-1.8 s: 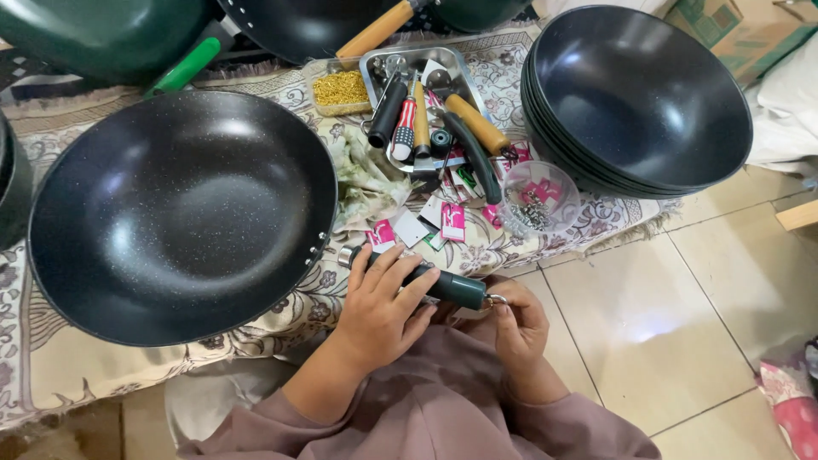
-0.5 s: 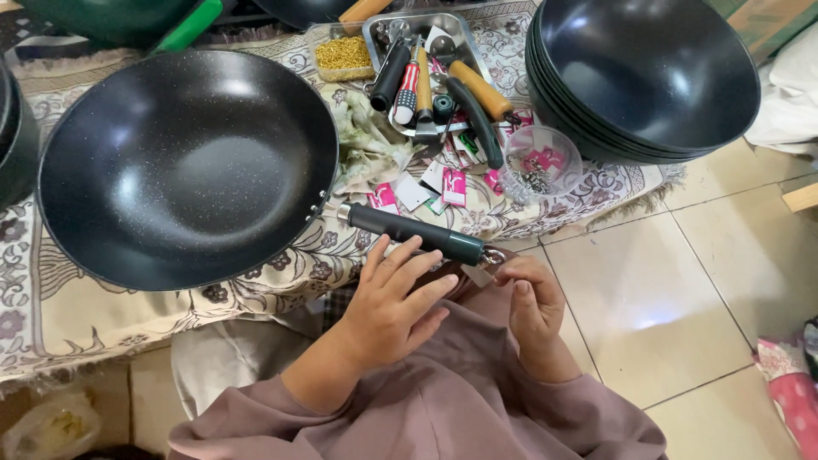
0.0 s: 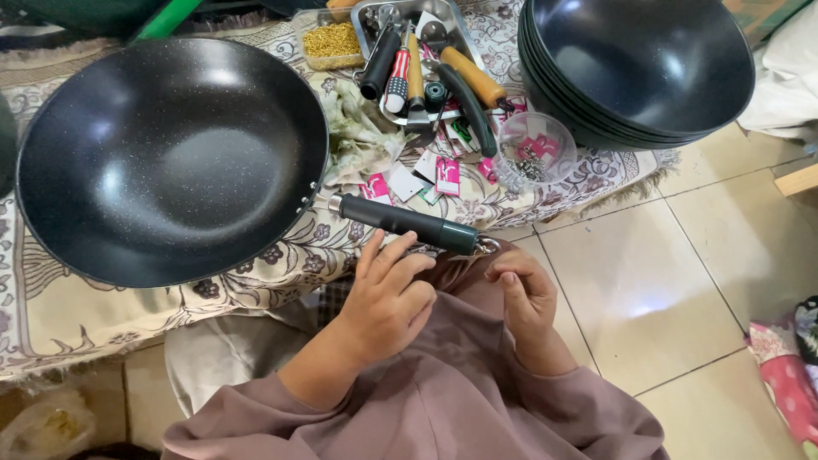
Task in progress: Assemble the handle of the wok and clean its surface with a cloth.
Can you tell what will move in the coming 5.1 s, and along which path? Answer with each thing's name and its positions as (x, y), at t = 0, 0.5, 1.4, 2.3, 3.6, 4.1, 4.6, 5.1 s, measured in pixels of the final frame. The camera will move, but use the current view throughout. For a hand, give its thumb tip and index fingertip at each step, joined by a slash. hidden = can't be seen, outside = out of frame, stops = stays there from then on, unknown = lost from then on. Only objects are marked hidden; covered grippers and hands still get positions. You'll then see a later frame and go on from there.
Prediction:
left hand: (439, 290)/(426, 298) (443, 297)/(428, 302) (458, 269)/(466, 255) (477, 249)/(490, 236) (465, 270)/(477, 237) (469, 276)/(481, 243) (454, 265)/(463, 231) (462, 266)/(472, 238)
right hand: (509, 273)/(495, 270) (502, 274)/(490, 273) (517, 261)/(509, 256) (476, 257)/(476, 258) (490, 262)/(489, 253) (493, 261)/(491, 252) (496, 256)/(494, 248) (481, 252)/(483, 245)

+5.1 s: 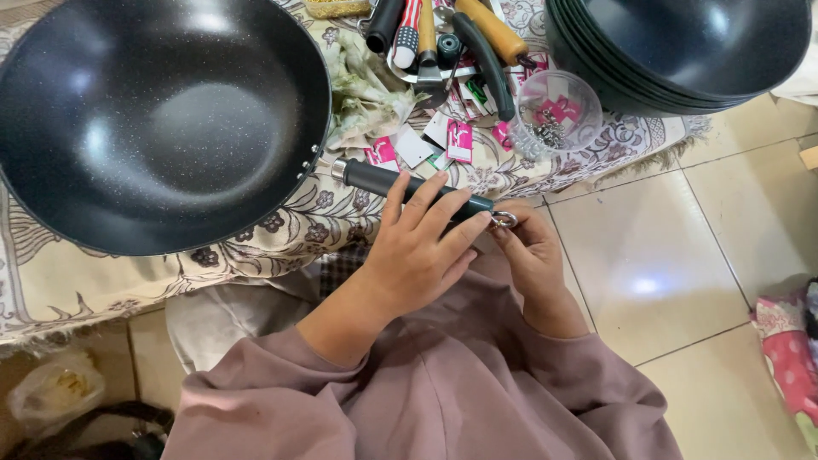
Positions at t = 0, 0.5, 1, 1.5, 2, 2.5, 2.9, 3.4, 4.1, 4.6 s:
black speckled wok with dark green handle: (162, 120) (161, 115) (155, 106) (168, 112) (168, 103) (165, 111) (164, 114) (175, 107) (179, 103) (186, 122)
left hand: (475, 244)/(488, 214) (497, 217)/(501, 220) (502, 221)/(493, 225) (472, 232)/(475, 226) (489, 233)/(493, 230) (498, 223)/(498, 219) (492, 231)/(502, 221) (487, 233)/(500, 223) (445, 233)/(455, 215) (313, 221)/(303, 193)
right hand: (494, 227)/(497, 220) (503, 225)/(506, 221) (501, 223)/(503, 216) (504, 221)/(502, 213) (493, 216)/(491, 204) (485, 228)/(489, 227) (505, 219)/(499, 206) (493, 224)/(492, 208) (529, 224)/(515, 214) (542, 194)/(538, 192)

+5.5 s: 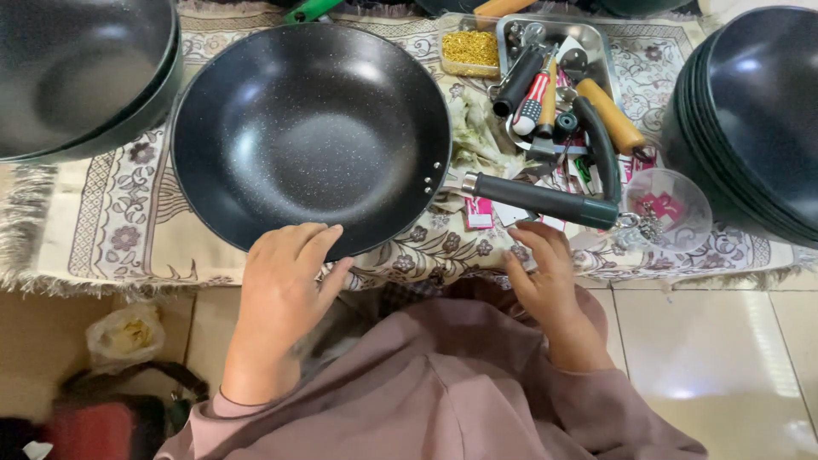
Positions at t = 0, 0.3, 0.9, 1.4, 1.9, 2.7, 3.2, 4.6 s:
black speckled wok with dark green handle: (311, 143) (306, 144) (293, 151) (305, 136) stops
stained whitish-green cloth: (481, 138) (481, 138) (467, 165) (463, 194) (471, 200) (458, 229) (432, 256) (450, 276)
left hand: (347, 258)/(338, 229) (362, 267)/(360, 244) (370, 261)/(372, 255) (450, 256)/(461, 225) (446, 244)/(447, 231) (453, 274)/(443, 269) (438, 296)/(438, 292) (433, 296)/(416, 246)
right hand: (504, 254)/(511, 232) (454, 221)/(487, 157) (479, 209)/(487, 200) (467, 229)/(475, 207) (476, 253)/(484, 242) (455, 278)/(459, 256) (459, 278)/(466, 272) (465, 313)/(453, 308)

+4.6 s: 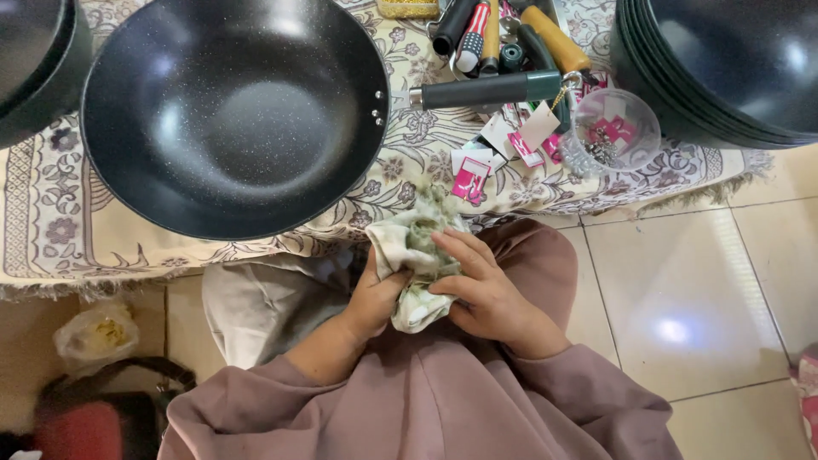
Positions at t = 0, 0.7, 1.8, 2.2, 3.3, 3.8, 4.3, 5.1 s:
black speckled wok with dark green handle: (235, 110) (235, 110) (235, 110) (235, 110) (236, 141) (233, 168) (243, 169) (281, 154)
stained whitish-green cloth: (418, 259) (407, 306) (417, 311) (427, 295) (461, 240) (363, 257) (380, 251) (406, 241)
left hand: (415, 275)/(392, 228) (391, 253)/(430, 244) (422, 283)/(420, 276) (411, 266)/(411, 264) (286, 250)/(261, 224) (325, 266)/(326, 262) (340, 278)/(339, 268) (214, 177)/(193, 145)
right hand: (446, 289)/(432, 287) (432, 320)/(420, 311) (448, 311)/(452, 296) (458, 295)/(463, 278) (478, 241)/(487, 230) (373, 251)/(385, 241) (383, 250)/(397, 242) (416, 238)/(418, 228)

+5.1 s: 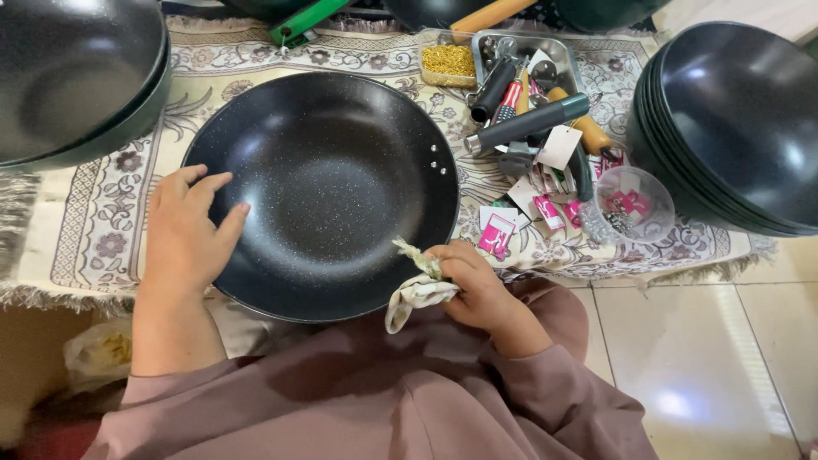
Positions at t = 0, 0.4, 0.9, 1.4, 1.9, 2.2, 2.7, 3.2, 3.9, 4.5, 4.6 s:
black speckled wok with dark green handle: (320, 197) (326, 198) (337, 207) (348, 213) (348, 213) (341, 223) (353, 240) (353, 243) (366, 226) (376, 221) (380, 225)
stained whitish-green cloth: (419, 287) (442, 270) (490, 256) (478, 218) (376, 221) (366, 230) (356, 273) (354, 190) (371, 270) (376, 267) (379, 267)
left hand: (242, 208)/(227, 176) (270, 225)/(251, 197) (284, 247)/(263, 214) (268, 240)/(252, 211) (278, 253)/(263, 225) (246, 265)/(222, 235) (254, 295)/(201, 251) (250, 304)/(217, 257) (256, 289)/(223, 246) (259, 291)/(229, 242) (261, 291)/(228, 240)
right hand: (430, 285)/(432, 276) (444, 268)/(449, 263) (494, 260)/(502, 244) (493, 217)/(515, 198) (395, 219)/(378, 172) (382, 258)/(356, 229) (369, 311)/(336, 287) (354, 230)/(334, 195) (363, 325)/(350, 280) (364, 316)/(349, 278) (367, 311)/(351, 278)

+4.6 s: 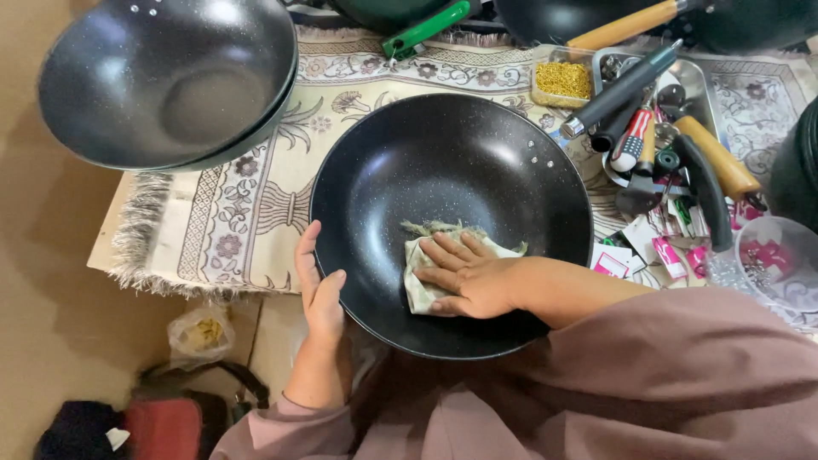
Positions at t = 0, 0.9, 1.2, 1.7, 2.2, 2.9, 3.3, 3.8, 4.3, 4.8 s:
black speckled wok with dark green handle: (451, 226) (437, 226) (432, 226) (437, 227) (420, 234) (415, 229) (419, 231) (432, 243) (427, 243) (424, 238)
stained whitish-green cloth: (447, 267) (492, 149) (475, 260) (426, 167) (391, 274) (496, 151) (439, 299) (352, 191) (477, 168) (424, 290)
left hand: (338, 279)/(313, 228) (331, 288)/(334, 252) (332, 283)/(328, 247) (335, 287)/(334, 249) (332, 293)/(321, 254) (329, 290)/(321, 255) (331, 283)/(305, 248) (355, 303)/(297, 258) (350, 305)/(319, 262) (350, 304)/(323, 265)
right hand: (433, 309)/(418, 275) (488, 185)/(464, 159) (479, 296)/(445, 268) (423, 207)/(402, 173) (402, 320)/(371, 284) (487, 197)/(466, 164) (438, 337)/(424, 310) (343, 237)/(335, 183) (464, 212)/(453, 175) (425, 329)/(405, 301)

